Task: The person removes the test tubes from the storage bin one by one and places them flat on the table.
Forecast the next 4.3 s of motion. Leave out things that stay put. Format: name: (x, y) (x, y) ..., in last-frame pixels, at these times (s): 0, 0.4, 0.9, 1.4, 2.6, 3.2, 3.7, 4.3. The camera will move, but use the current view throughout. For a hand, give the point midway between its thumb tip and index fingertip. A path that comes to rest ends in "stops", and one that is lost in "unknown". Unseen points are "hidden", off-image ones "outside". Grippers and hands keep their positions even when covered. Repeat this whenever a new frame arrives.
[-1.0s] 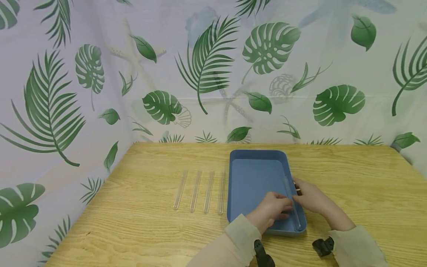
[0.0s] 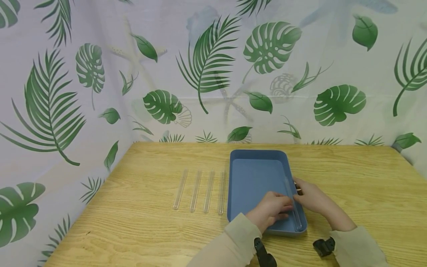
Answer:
clear glass test tube: (294, 202) (294, 202) (294, 202) (293, 203) (292, 205) (286, 202) (274, 190) (259, 186)
left hand: (291, 193) (290, 192) (291, 192) (290, 192) (291, 193) (285, 191) (277, 181) (263, 178)

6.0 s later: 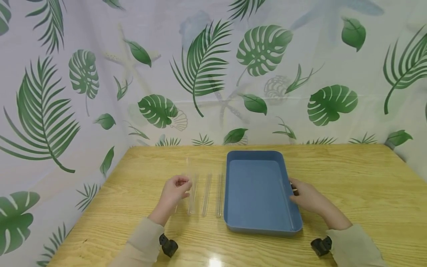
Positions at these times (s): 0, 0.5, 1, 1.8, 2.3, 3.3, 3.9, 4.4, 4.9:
clear glass test tube: (189, 186) (174, 187) (165, 190) stops
left hand: (200, 177) (186, 178) (177, 182) (178, 184) (175, 184) (193, 173) (239, 175) (266, 185) (278, 194)

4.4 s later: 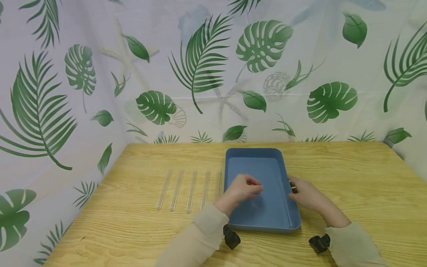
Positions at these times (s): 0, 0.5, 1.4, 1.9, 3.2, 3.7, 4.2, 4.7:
clear glass test tube: (285, 201) (285, 201) (285, 201) (289, 201) (276, 190) (268, 180) (261, 182) (256, 182)
left hand: (265, 182) (276, 192) (286, 194) (289, 197) (280, 187) (272, 175) (266, 178) (262, 178)

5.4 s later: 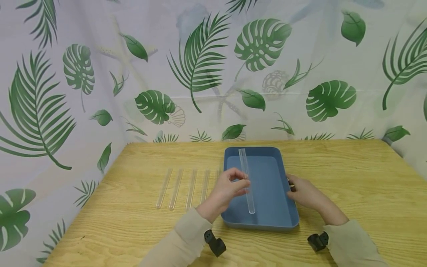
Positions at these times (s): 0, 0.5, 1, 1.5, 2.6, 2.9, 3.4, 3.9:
clear glass test tube: (247, 181) (238, 183) (209, 181) (171, 181) (148, 188) stops
left hand: (252, 177) (243, 178) (215, 176) (182, 175) (159, 183) stops

